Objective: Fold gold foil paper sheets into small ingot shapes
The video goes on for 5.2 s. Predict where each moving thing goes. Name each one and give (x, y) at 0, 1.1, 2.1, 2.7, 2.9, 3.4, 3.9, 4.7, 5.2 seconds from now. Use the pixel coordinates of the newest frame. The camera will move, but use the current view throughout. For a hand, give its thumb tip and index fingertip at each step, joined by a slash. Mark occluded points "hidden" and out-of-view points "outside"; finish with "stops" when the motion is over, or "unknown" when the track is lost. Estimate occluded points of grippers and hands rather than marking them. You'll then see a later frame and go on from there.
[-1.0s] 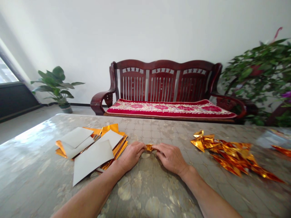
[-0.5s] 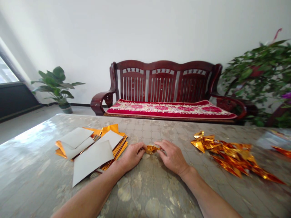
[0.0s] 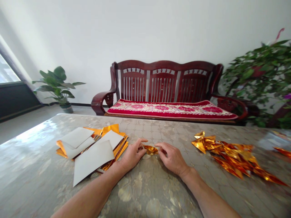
left hand: (145, 149)/(147, 142) (144, 155)/(153, 151) (148, 154)/(147, 156) (146, 152)/(146, 154) (146, 152)/(148, 148) (146, 151)/(144, 155) (148, 153)/(147, 157) (149, 154)/(148, 159) (148, 159)/(150, 163)
right hand: (161, 151)/(155, 147) (163, 150)/(158, 147) (161, 152)/(157, 153) (158, 154)/(155, 156) (159, 153)/(155, 155) (155, 154)/(152, 155) (153, 155)/(152, 157) (153, 153)/(152, 156) (157, 155)/(156, 164)

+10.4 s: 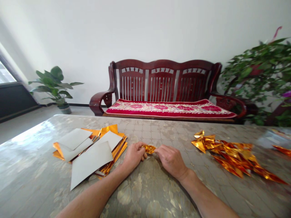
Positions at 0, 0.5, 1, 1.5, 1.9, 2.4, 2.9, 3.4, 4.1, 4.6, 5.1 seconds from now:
left hand: (144, 150)/(150, 148) (145, 148)/(149, 149) (140, 149)/(146, 147) (144, 149)/(149, 145) (147, 152)/(149, 151) (146, 152)/(145, 155) (146, 152)/(148, 151) (146, 151)/(143, 153) (148, 152)/(146, 155) (149, 153)/(148, 156) (150, 154)/(149, 157)
right hand: (159, 151)/(155, 153) (157, 151)/(156, 154) (160, 149)/(157, 151) (158, 151)/(155, 153) (158, 153)/(155, 154) (159, 152)/(155, 153) (160, 151)/(155, 145) (159, 152)/(153, 147) (156, 152)/(152, 154) stops

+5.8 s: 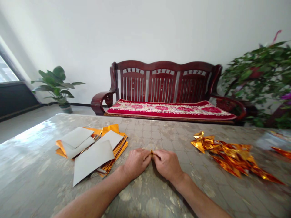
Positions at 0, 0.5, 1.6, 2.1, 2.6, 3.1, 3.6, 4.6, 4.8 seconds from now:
folded gold foil ingot: (151, 153) (151, 152) (148, 149) (150, 149) (151, 150) (152, 149) (151, 149) (150, 150) (149, 147)
left hand: (149, 155)/(147, 161) (150, 155)/(148, 161) (148, 152)/(149, 149) (149, 152)/(151, 150) (149, 154)/(150, 156) (149, 154)/(151, 155) (149, 150)/(152, 149) (147, 152)/(151, 150) (147, 150)/(148, 145)
right hand: (155, 154)/(153, 159) (155, 154)/(152, 158) (155, 152)/(150, 150) (154, 151)/(150, 147) (155, 153)/(149, 149) (155, 152)/(149, 149) (154, 151)/(150, 146) (153, 152)/(148, 149) (155, 150)/(150, 143)

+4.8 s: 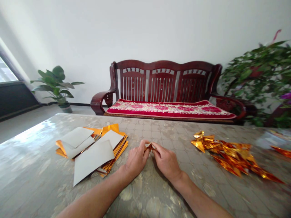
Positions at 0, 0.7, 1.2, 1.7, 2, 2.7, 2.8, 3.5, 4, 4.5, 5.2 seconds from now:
left hand: (147, 149)/(149, 145) (147, 150)/(150, 152) (147, 150)/(150, 151) (147, 151)/(151, 152) (150, 153)/(151, 154) (149, 152)/(150, 151) (149, 152)/(150, 151) (147, 151)/(147, 154) (145, 150)/(146, 154) (144, 148)/(147, 151) (140, 148)/(145, 139)
right hand: (155, 150)/(150, 143) (160, 151)/(152, 150) (153, 152)/(151, 150) (155, 152)/(154, 154) (154, 152)/(153, 153) (157, 152)/(156, 153) (157, 152)/(156, 153) (158, 151)/(157, 152) (158, 149)/(156, 151) (159, 149)/(156, 146) (160, 146)/(158, 142)

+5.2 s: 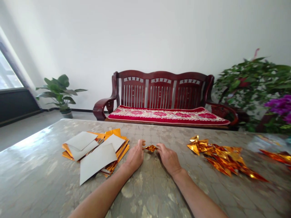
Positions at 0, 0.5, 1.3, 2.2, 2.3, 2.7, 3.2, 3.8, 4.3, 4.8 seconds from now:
folded gold foil ingot: (151, 148) (155, 144) (215, 138) hidden hidden hidden hidden hidden hidden hidden
white-backed foil paper sheet: (98, 162) (98, 162) (98, 162) (98, 162) (98, 162) (98, 162) (96, 162) (98, 161) (98, 161) (130, 153)
left hand: (140, 151)/(145, 143) (140, 151)/(146, 145) (142, 151)/(146, 152) (139, 152)/(144, 148) (132, 155)/(136, 147) (112, 164)/(114, 150) (112, 159)/(112, 149) (106, 159)/(107, 156) (107, 154)/(106, 159) (135, 158)/(134, 160)
right hand: (159, 149)/(157, 145) (161, 147)/(159, 143) (220, 141)/(222, 138) (165, 147)/(162, 147) (165, 147)/(163, 147) (165, 147)/(162, 147) (165, 147)/(162, 147) (165, 147)/(162, 148) (165, 147)/(162, 148) (160, 155)/(153, 145)

